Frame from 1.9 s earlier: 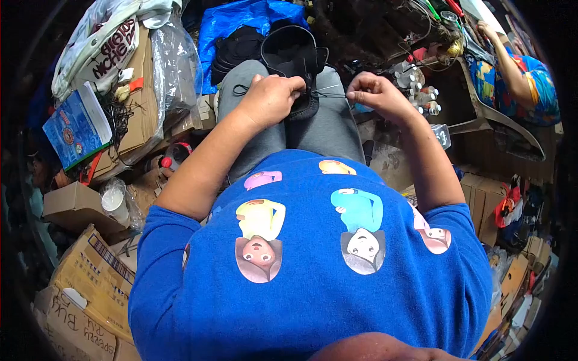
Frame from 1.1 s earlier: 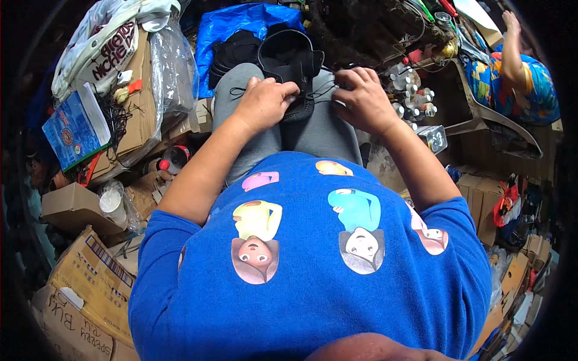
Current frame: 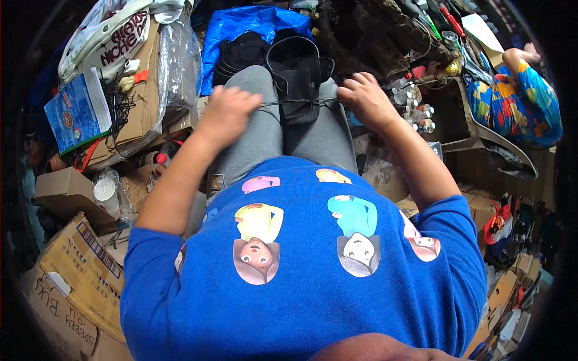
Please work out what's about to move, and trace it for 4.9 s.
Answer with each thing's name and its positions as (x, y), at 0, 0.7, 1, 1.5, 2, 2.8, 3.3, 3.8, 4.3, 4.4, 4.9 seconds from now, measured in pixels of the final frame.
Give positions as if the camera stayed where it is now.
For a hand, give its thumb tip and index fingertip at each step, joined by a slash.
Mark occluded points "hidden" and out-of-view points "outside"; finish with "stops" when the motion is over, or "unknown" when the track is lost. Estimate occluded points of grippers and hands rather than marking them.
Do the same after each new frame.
black stitching thread: (320, 100) (316, 101) (319, 103) (321, 102) (316, 105) (312, 108) (312, 101) (313, 105) (267, 82) (267, 80) (324, 107)
metal sewing needle: hidden hidden (355, 104) hidden hidden hidden hidden hidden hidden hidden (328, 96)
left hand: (245, 107)/(256, 102) (120, 100)/(122, 91) (238, 82)/(238, 65) (306, 99)/(308, 89) (298, 106)/(311, 101) (282, 117)/(287, 95) (218, 71)/(222, 84) (207, 56)/(204, 82) (294, 133)/(291, 115) (299, 133)/(295, 117) (300, 92)/(300, 77)
right hand: (348, 101)/(343, 98) (398, 120)/(396, 113) (364, 110)/(361, 101) (327, 104)/(321, 97) (327, 105)/(321, 106) (320, 108)/(323, 107) (406, 86)/(393, 84) (347, 120)/(356, 123) (325, 99)/(329, 94) (318, 102)/(329, 97) (342, 106)/(340, 99)

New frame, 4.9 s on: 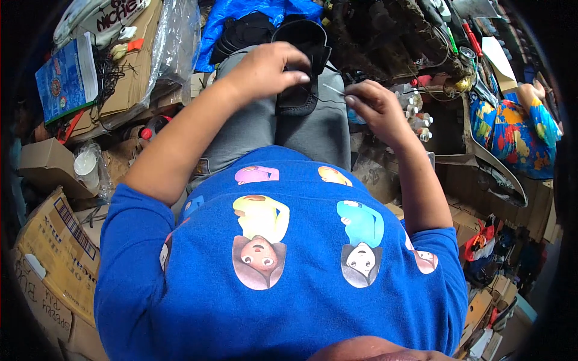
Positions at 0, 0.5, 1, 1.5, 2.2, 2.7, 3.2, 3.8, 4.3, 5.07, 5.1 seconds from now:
black stitching thread: (327, 100) (329, 101) (329, 102) (326, 101) (284, 74) (291, 73) (316, 95) (317, 90) (325, 91) (321, 91) (319, 91)
metal sewing needle: (333, 89) (330, 90) (327, 90) (313, 91) (291, 95) (305, 89) (309, 91) (323, 90) (335, 89) hidden hidden
left hand: (304, 81)/(306, 65) (314, 81)/(314, 69) (312, 84)/(321, 75) (310, 86)/(321, 76) (273, 96)/(284, 88) (285, 91)/(297, 86) (292, 91)/(300, 86) (302, 92)/(299, 83) (289, 91)/(289, 85) (296, 92)/(299, 86) (297, 91)/(299, 85)
right hand: (347, 102)/(345, 95) (342, 101)/(333, 91) (345, 98)/(334, 88) (342, 98)/(332, 89) (331, 114)/(321, 97) (341, 99)/(323, 91) (332, 100)/(320, 90) (322, 95)/(319, 88) (327, 99)/(328, 96) (339, 97)/(337, 89) (335, 100)/(331, 92)

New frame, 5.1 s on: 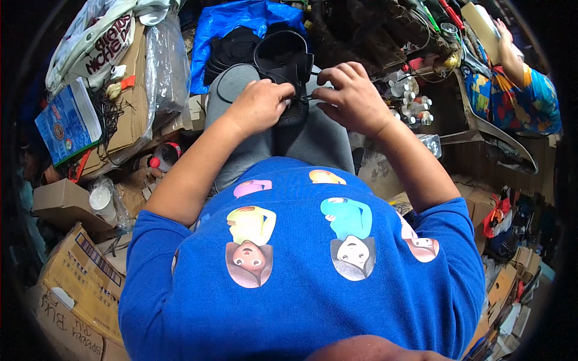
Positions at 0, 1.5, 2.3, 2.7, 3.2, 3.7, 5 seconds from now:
black stitching thread: (309, 97) (323, 92) (307, 96) (304, 95) (318, 105) (315, 104) (307, 99)
metal sewing needle: hidden hidden (365, 86) (348, 87) (325, 90) hidden hidden
left hand: (288, 101)/(289, 94) (289, 103)/(293, 101) (195, 115)/(195, 113) (168, 96)/(169, 94) (289, 96)/(294, 74) (296, 96)/(298, 87) (247, 128)/(256, 103)
right hand: (326, 103)/(321, 96) (337, 88)/(339, 83) (374, 87)/(373, 89) (397, 69)/(391, 63) (332, 95)/(325, 88) (320, 101)/(312, 94) (412, 84)/(400, 84)

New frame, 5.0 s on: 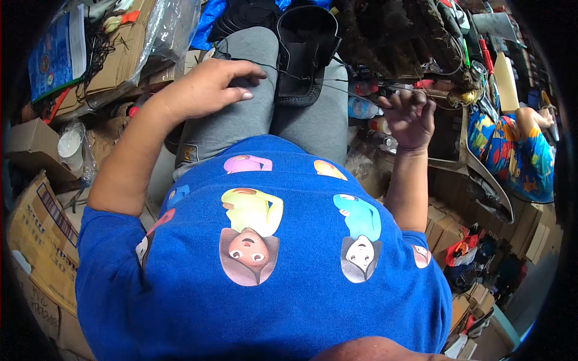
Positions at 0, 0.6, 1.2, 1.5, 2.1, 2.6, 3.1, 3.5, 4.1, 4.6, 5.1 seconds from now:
black stitching thread: (322, 83) (327, 84) (308, 79) (307, 83) (326, 88) (328, 98) (329, 96) (326, 98) (328, 96) (322, 90) (269, 72)
metal sewing needle: hidden hidden hidden hidden hidden hidden hidden (320, 86) (313, 64) (306, 45) (300, 64)
left hand: (247, 96)/(264, 72) (248, 23)/(253, 14) (233, 10)/(228, 37) (220, 18)/(211, 43) (323, 30)/(302, 6) (320, 64)/(325, 49) (310, 63)/(317, 52) (306, 74)/(321, 66) (312, 74)/(324, 67) (276, 42)/(300, 34) (231, 71)/(238, 64)
right hand: (431, 105)/(420, 100) (345, 100)/(354, 108) (354, 106)/(362, 114) (366, 117)/(372, 125) (369, 107)/(361, 108) (339, 94)/(339, 90) (341, 119)/(348, 121) (337, 104)/(329, 89) (341, 95)/(332, 84) (329, 98)/(326, 86) (332, 107)/(322, 89)

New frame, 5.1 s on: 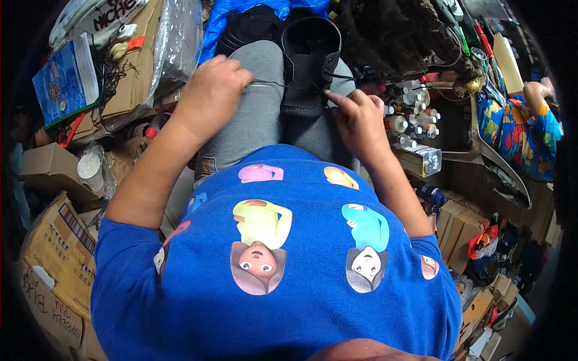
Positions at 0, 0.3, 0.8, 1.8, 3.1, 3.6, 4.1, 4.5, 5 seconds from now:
black stitching thread: (275, 85) (315, 89) (328, 98) (327, 96) (333, 101) (325, 89) (329, 95) (345, 115) (331, 91)
metal sewing needle: (305, 74) (303, 85) (313, 86) hidden hidden hidden (381, 102) hidden hidden
left hand: (240, 88)/(246, 81) (286, 96)/(292, 90) (289, 86)/(304, 82) (305, 90)/(308, 82) (300, 86)/(302, 83) (299, 85)/(300, 80) (197, 84)/(202, 82) (295, 134)/(317, 129) (291, 80)/(295, 48)
right hand: (340, 113)/(328, 96) (343, 111)/(330, 96) (352, 99)/(333, 90) (335, 99)/(327, 85) (347, 109)/(350, 105) (343, 93)/(346, 89) (388, 108)/(388, 106) (344, 112)/(345, 111) (352, 103)/(350, 95)

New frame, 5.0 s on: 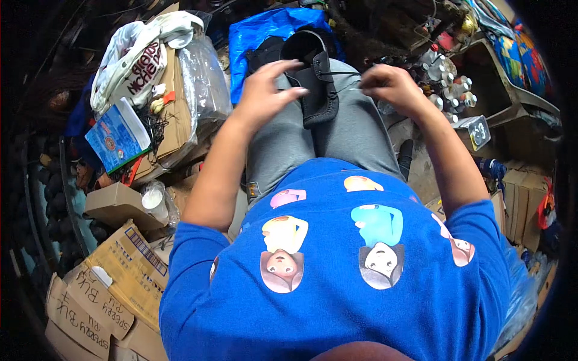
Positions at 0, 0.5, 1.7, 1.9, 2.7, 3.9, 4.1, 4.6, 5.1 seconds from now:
black stitching thread: (345, 89) (342, 97) (337, 96) (335, 99) (277, 92) (265, 95) (267, 95) (357, 101) (362, 103)
left hand: (301, 91)/(294, 63) (328, 91)/(330, 81) (324, 96)/(333, 90) (320, 97)/(326, 95) (318, 115)/(313, 105) (330, 124)/(323, 106) (331, 123)/(324, 108) (316, 81)/(315, 58) (326, 82)/(328, 69)
right hand: (367, 94)/(363, 86) (348, 95)/(341, 89) (347, 99)/(341, 93) (348, 97)/(341, 95) (366, 95)/(369, 97) (342, 95)/(346, 86) (352, 101)/(356, 93) (363, 94)/(353, 86) (365, 96)/(351, 87)

